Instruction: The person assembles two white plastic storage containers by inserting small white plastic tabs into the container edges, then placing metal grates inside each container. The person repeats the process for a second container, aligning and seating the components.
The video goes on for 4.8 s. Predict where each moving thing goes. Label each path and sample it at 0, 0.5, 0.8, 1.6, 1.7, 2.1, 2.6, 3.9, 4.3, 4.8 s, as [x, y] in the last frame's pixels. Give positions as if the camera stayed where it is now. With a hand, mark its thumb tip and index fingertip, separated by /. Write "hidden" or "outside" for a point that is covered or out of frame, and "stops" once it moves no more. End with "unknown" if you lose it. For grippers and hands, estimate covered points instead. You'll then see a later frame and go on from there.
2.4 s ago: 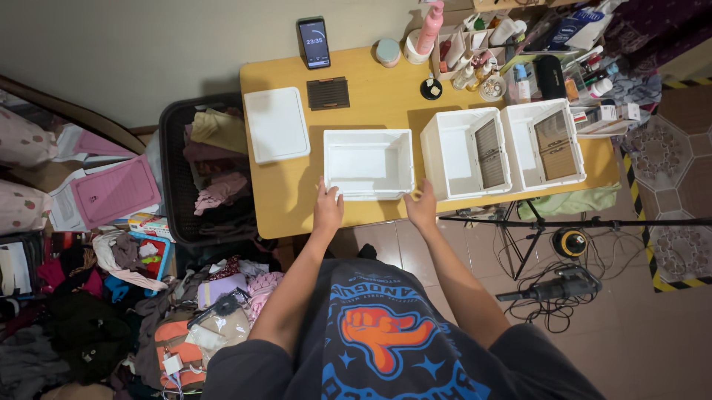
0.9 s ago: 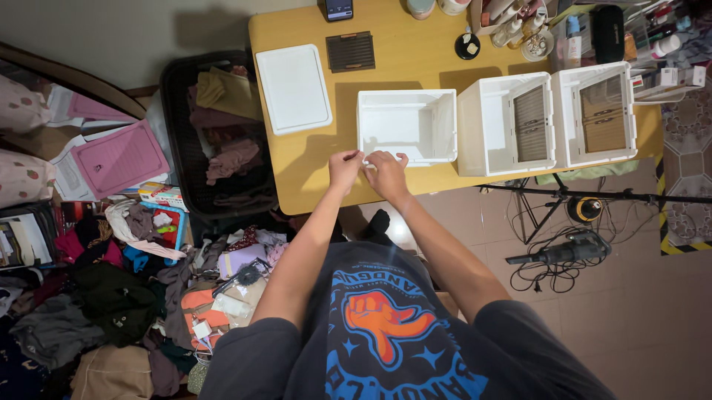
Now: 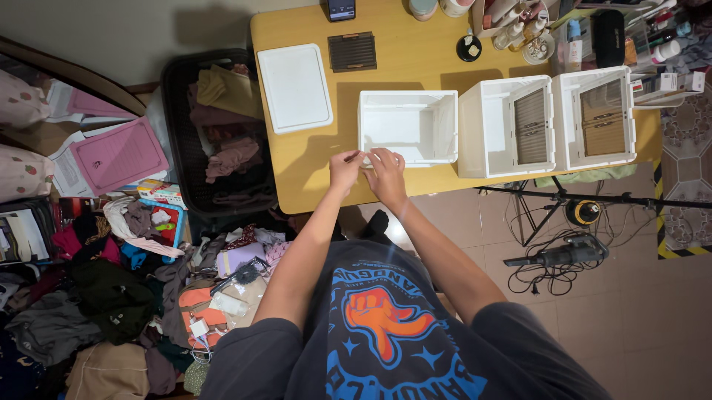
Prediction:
white plastic storage container: [408, 128] [408, 123] [407, 122] [408, 122] [410, 121] [417, 115] [417, 115] [417, 115] [404, 119] [396, 122]
left hand: [362, 154]/[361, 155] [365, 150]/[354, 169] [365, 149]/[367, 162] [365, 150]/[368, 159] [366, 150]/[368, 159] [377, 149]/[363, 140] [444, 158]/[445, 145] [426, 192]/[426, 171] [429, 166]/[431, 160] [427, 168]/[428, 168]
right hand: [366, 171]/[368, 159] [373, 174]/[377, 163] [360, 166]/[361, 159] [360, 159]/[362, 160] [360, 159]/[361, 158] [410, 180]/[412, 175] [457, 161]/[458, 148] [447, 181]/[443, 159] [438, 182]/[437, 160] [435, 183]/[436, 161]

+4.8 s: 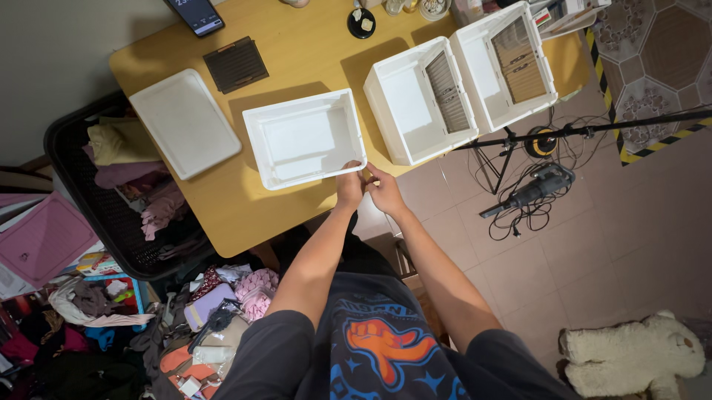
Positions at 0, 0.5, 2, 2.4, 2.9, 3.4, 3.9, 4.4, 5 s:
white plastic storage container: [305, 139] [305, 134] [297, 160] [303, 167] [286, 175] [301, 181] stops
dark ribbed grate panel: [236, 66] [236, 66] [236, 66] [236, 66] [236, 66] [219, 80] [220, 81] [218, 83] [299, 175]
left hand: [361, 171]/[362, 170] [348, 198]/[340, 185] [259, 193]/[290, 191] [277, 203]/[302, 203] [235, 189]/[237, 190] [205, 99]/[201, 99] [198, 85]/[188, 85] [162, 93]/[154, 80] [261, 155]/[264, 145]
right hand: [371, 185]/[366, 162] [377, 185]/[380, 164] [273, 118]/[265, 100] [269, 128]/[263, 117] [249, 135]/[244, 104] [234, 88]/[234, 74] [231, 87]/[231, 74] [229, 81]/[244, 57] [303, 168]/[301, 170]

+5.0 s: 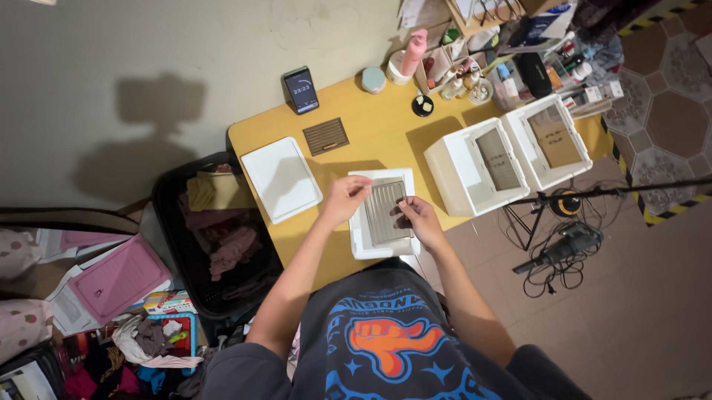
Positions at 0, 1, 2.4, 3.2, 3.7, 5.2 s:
white plastic storage container: [384, 214] [384, 214] [400, 214] stops
dark ribbed grate panel: [387, 211] [388, 204] [393, 203] stops
left hand: [368, 191]/[369, 183] [368, 221]/[370, 219] [354, 207]/[363, 205] [361, 209]/[369, 207] [362, 210]/[368, 209] [369, 210]/[373, 213]

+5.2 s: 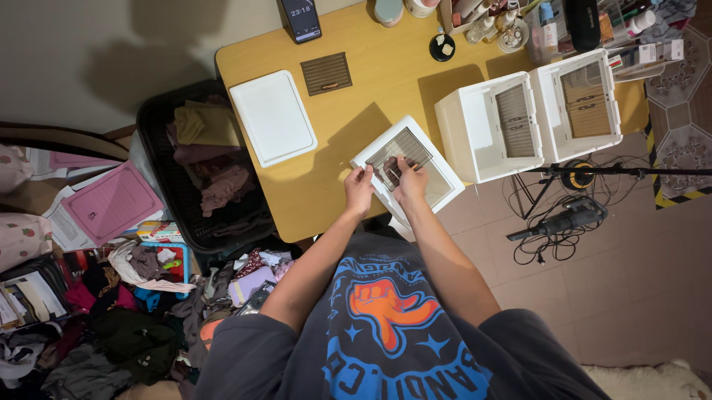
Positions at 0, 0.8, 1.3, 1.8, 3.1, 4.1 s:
white plastic storage container: [407, 173] [406, 173] [406, 175] [398, 171] [384, 138] [383, 145]
dark ribbed grate panel: [399, 159] [398, 159] [397, 160] [389, 159] [383, 121] [383, 121]
left hand: [369, 167]/[372, 171] [367, 167]/[374, 173] [365, 168]/[372, 167] [367, 176]/[371, 179] [360, 162]/[361, 137] [367, 168]/[356, 146]
right hand: [401, 156]/[399, 159] [399, 156]/[397, 160] [398, 159]/[398, 161] [399, 174]/[418, 165] [417, 155]/[429, 136] [408, 164]/[409, 137]

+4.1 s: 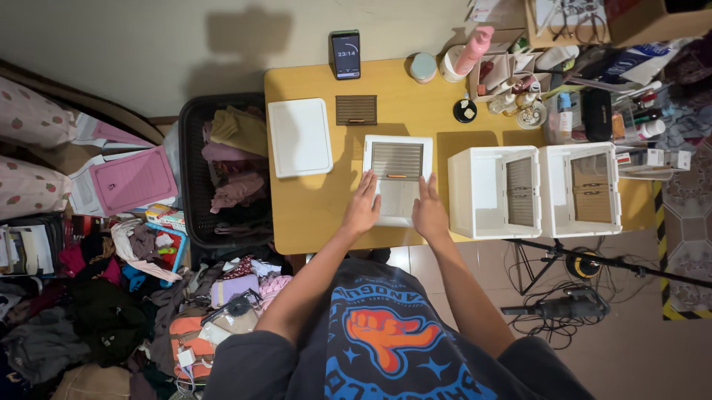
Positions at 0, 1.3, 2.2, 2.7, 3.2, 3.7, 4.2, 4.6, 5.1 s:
white plastic storage container: [397, 180] [400, 178] [400, 178] [400, 178] [400, 178] [416, 175] [405, 173] stops
dark ribbed grate panel: [356, 110] [340, 92] [440, 191] [428, 200] [420, 186] [425, 186] [414, 190] [413, 195] [411, 197]
left hand: [378, 195]/[374, 173] [342, 111]/[343, 108] [432, 206]/[432, 188] [410, 196]/[408, 188] [394, 193]/[390, 185] [390, 207]/[379, 186] [382, 198]/[375, 187] [380, 202]/[381, 195] [379, 200]/[382, 198]
right hand: [417, 201]/[423, 177] [354, 109]/[364, 99] [444, 201]/[455, 184] [442, 203]/[445, 177] [432, 188]/[433, 169] [436, 187]/[439, 171] [425, 187]/[424, 175] [421, 192]/[416, 177] [419, 193]/[411, 176]

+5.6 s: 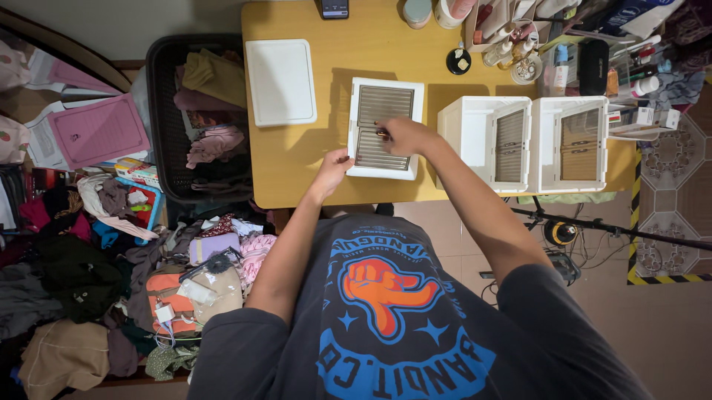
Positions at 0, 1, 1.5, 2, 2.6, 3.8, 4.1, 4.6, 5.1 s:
left hand: [354, 160]/[360, 155] [355, 168]/[361, 160] [356, 169]/[360, 162] [353, 170]/[359, 160] [355, 163]/[360, 159] [372, 149]/[369, 124] [370, 149]/[367, 124] [327, 156]/[330, 159] [354, 167]/[356, 167]
right hand: [386, 148]/[384, 137] [368, 158]/[366, 138] [367, 160]/[365, 140] [366, 159]/[362, 140] [363, 160]/[354, 130] [378, 150]/[398, 120] [376, 150]/[396, 120] [394, 149]/[415, 127] [408, 146]/[421, 131]

